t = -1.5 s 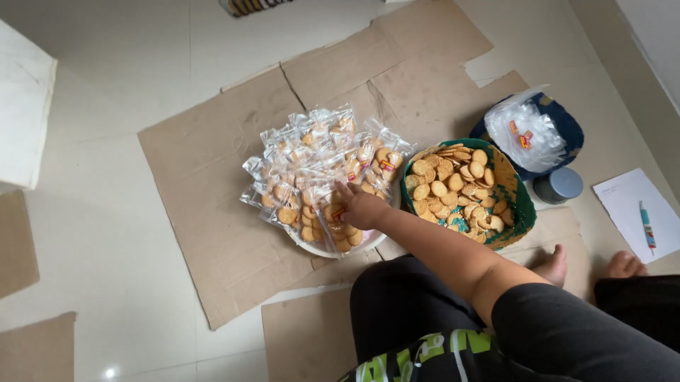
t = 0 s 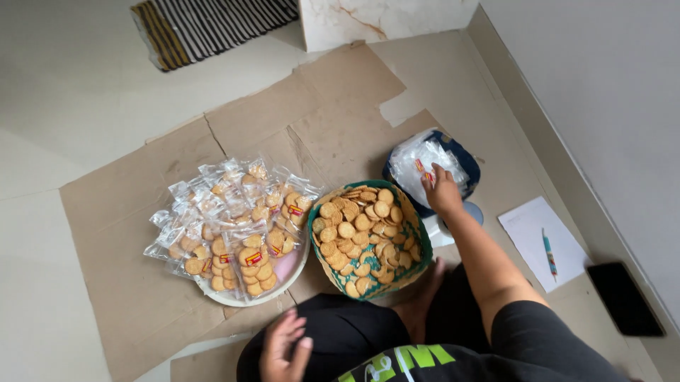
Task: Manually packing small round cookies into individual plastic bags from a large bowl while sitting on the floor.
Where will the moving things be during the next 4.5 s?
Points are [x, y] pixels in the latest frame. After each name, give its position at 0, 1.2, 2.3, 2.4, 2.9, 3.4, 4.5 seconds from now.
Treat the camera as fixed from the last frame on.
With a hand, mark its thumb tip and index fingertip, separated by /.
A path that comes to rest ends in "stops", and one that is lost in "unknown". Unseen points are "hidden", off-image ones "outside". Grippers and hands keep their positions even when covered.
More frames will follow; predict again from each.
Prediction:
clear plastic bag with red label: [427, 170] [370, 293] [335, 336] [340, 331] [339, 317] [303, 306] [302, 312]
left hand: [325, 343]/[312, 312] [390, 308]/[367, 241] [351, 305]/[362, 274] [355, 307]/[363, 276] [333, 281]/[351, 269] [270, 281]/[313, 265] [283, 274]/[322, 267]
right hand: [424, 182]/[436, 167] [386, 280]/[380, 281] [361, 309]/[362, 305] [367, 306]/[369, 302] [356, 291]/[361, 288] [348, 262]/[347, 258] [344, 257]/[342, 258]

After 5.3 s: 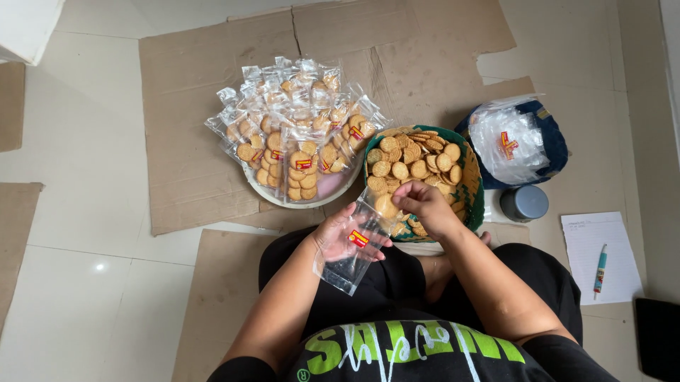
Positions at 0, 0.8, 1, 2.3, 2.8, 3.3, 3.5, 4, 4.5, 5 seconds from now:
clear plastic bag with red label: [355, 243] [350, 235] [354, 235] [346, 219] [342, 191] [331, 194] [325, 192] [333, 193] stops
small round cookie: [387, 206] [364, 209] [367, 211] [370, 213] [365, 200] [356, 197] [348, 194] [357, 196] [356, 192] [358, 190]
small round cookie: hidden hidden hidden [387, 201] [381, 205] [393, 193] [397, 190] [390, 189] [370, 199] [369, 200]
left hand: [351, 203]/[380, 215] [334, 194]/[371, 193] [336, 194]/[373, 196] [320, 188]/[368, 202] [358, 212]/[359, 202] [353, 204]/[352, 205] [348, 203]/[347, 202] [355, 206]/[353, 206] [359, 206]/[355, 204] [359, 204]/[358, 209]
right hand: [391, 203]/[395, 198] [400, 199]/[404, 195] [402, 193]/[400, 191] [385, 208]/[384, 190] [386, 208]/[390, 196] [403, 195]/[404, 188] [407, 190]/[410, 188] [393, 194]/[402, 184] [382, 202]/[381, 190] [382, 203]/[383, 196]

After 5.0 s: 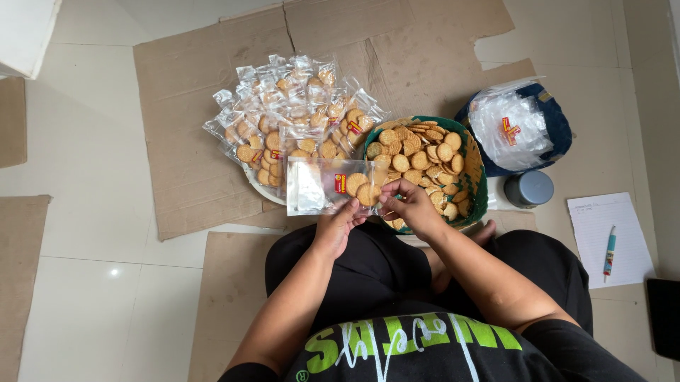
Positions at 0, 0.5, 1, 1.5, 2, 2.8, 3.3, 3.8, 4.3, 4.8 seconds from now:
clear plastic bag with red label: [335, 187] [341, 187] [342, 188] [345, 187] [348, 188] [346, 186] [363, 243] [380, 226] [394, 216] [396, 209]
small round cookie: [356, 185] [361, 186] [359, 191] [363, 187] [368, 179] [357, 178] [363, 230] [375, 215] [376, 229] [377, 243]
small round cookie: [368, 194] [370, 198] [367, 201] [373, 202] [377, 197] [365, 194] [384, 233] [395, 215] [400, 231] [395, 227]
left hand: [357, 199]/[357, 204] [358, 198]/[361, 205] [351, 194]/[354, 204] [357, 199]/[354, 204] [359, 204]/[361, 198] [348, 205]/[355, 193] [376, 222]/[383, 212] [390, 210]/[391, 196] [397, 229]/[400, 218] [395, 218]/[396, 210]
right hand: [381, 197]/[382, 190] [381, 202]/[385, 191] [381, 208]/[380, 193] [382, 203]/[383, 201] [381, 202]/[386, 190] [390, 201]/[383, 189] [389, 220]/[398, 219] [388, 200]/[392, 197] [399, 189]/[404, 189] [410, 185]/[416, 184]

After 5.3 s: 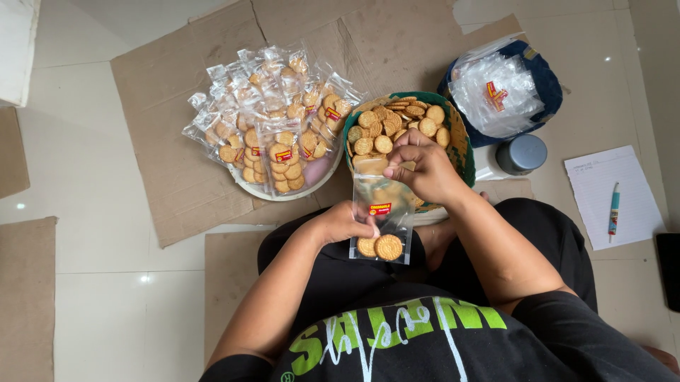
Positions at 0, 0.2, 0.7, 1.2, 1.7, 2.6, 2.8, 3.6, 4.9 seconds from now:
clear plastic bag with red label: [381, 210] [380, 199] [352, 177] [321, 158] [327, 162] [333, 163] [332, 164] [343, 176] [360, 186]
small round cookie: [368, 245] [360, 231] [317, 186] [297, 182] [301, 183] [302, 180] [302, 180] [310, 182] [328, 190]
small round cookie: [389, 247] [380, 234] [329, 202] [311, 194] [313, 197] [313, 194] [312, 195] [317, 200] [334, 208]
small round cookie: hidden hidden hidden hidden hidden [413, 157] [414, 148] [397, 155] [365, 193]
left hand: [378, 235]/[380, 230] [363, 223]/[368, 214] [323, 191]/[329, 181] [294, 183]/[305, 175] [300, 184]/[309, 178] [303, 180]/[311, 178] [303, 179]/[312, 177] [311, 184]/[320, 178] [334, 192]/[340, 184]
right hand: [383, 173]/[391, 171] [392, 156]/[400, 156] [382, 164]/[390, 164] [379, 171]/[383, 167] [371, 169]/[378, 166] [415, 162]/[416, 148] [420, 151]/[423, 137] [402, 156]/[406, 143] [387, 200]/[387, 193]

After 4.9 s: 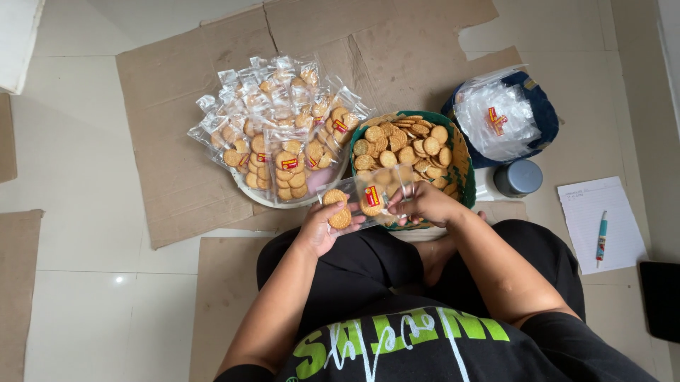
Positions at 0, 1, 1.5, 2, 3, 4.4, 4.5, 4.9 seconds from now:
clear plastic bag with red label: [367, 197] [366, 202] [365, 202] [339, 178] [345, 182] [354, 190] [354, 190] [358, 198]
small round cookie: [335, 199] [332, 201] [331, 201] [307, 194] [312, 195] [318, 196] stops
small round cookie: [340, 218] [341, 220] [341, 222] [321, 209] [326, 210] [329, 214] stops
small round cookie: [371, 204] [354, 199] [351, 198] [322, 184] [328, 186] [337, 190] [336, 191] [343, 196]
small round cookie: hidden hidden hidden hidden hidden [393, 172] [388, 175] [371, 206]
left hand: [341, 201]/[346, 194] [336, 192]/[347, 201] [347, 203]/[347, 202] [319, 189]/[322, 189] [326, 191]/[328, 193] [333, 195]/[333, 197] [333, 196]/[333, 198] [340, 201]/[339, 199]
right hand: [393, 212]/[393, 205] [391, 220]/[374, 198] [392, 220]/[373, 202] [415, 174]/[413, 169] [398, 206]/[393, 201] [400, 177]/[404, 164] [398, 177]/[401, 168] [386, 205]/[376, 194]

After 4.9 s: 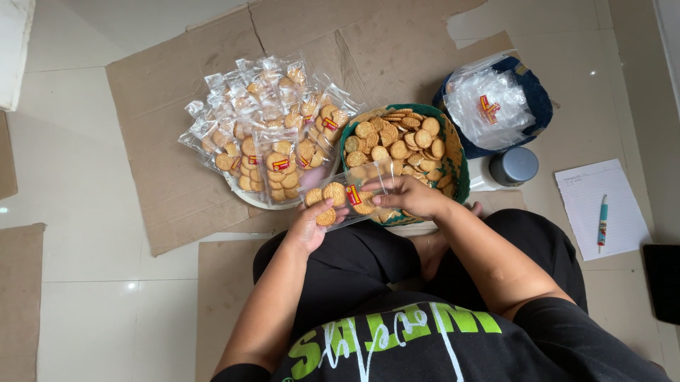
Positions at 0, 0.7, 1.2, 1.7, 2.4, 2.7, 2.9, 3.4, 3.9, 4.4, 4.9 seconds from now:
clear plastic bag with red label: [350, 195] [352, 197] [355, 200] [357, 200] [337, 182] [332, 180] [333, 180] [334, 179] [333, 174] [341, 180] [346, 185]
small round cookie: [314, 197] [317, 199] [320, 199] [321, 200] [303, 194] [299, 193] [299, 193] [301, 192] [301, 188] [308, 190] [311, 190]
small round cookie: [325, 216] [327, 216] [328, 219] [330, 221] [316, 213] [313, 211] [313, 211] [314, 210] [315, 206] [319, 208] [321, 210]
small round cookie: [335, 194] [337, 194] [339, 196] [341, 196] [318, 184] [313, 183] [312, 183] [314, 183] [316, 179] [323, 183] [328, 184]
small round cookie: [362, 203] [354, 205] [347, 212] [346, 212] [328, 199] [325, 197] [324, 197] [326, 196] [326, 191] [331, 196] [334, 200]
small round cookie: hidden hidden hidden hidden hidden hidden hidden hidden [415, 163] [413, 163] [401, 163]
left hand: [332, 199]/[331, 197] [336, 200]/[333, 197] [339, 205]/[336, 199] [340, 205]/[336, 198] [320, 192]/[318, 190] [312, 188]/[313, 187] [311, 188]/[311, 187] [314, 188]/[313, 187] [314, 185]/[313, 185] [322, 187]/[320, 187] [326, 190]/[324, 188]
right hand: [377, 201]/[368, 190] [374, 209]/[368, 195] [384, 218]/[366, 202] [390, 218]/[364, 201] [408, 164]/[400, 149] [434, 167]/[434, 163] [430, 173]/[436, 164] [431, 168]/[431, 159] [421, 165]/[425, 164] [428, 160]/[425, 157] [408, 170]/[413, 154]

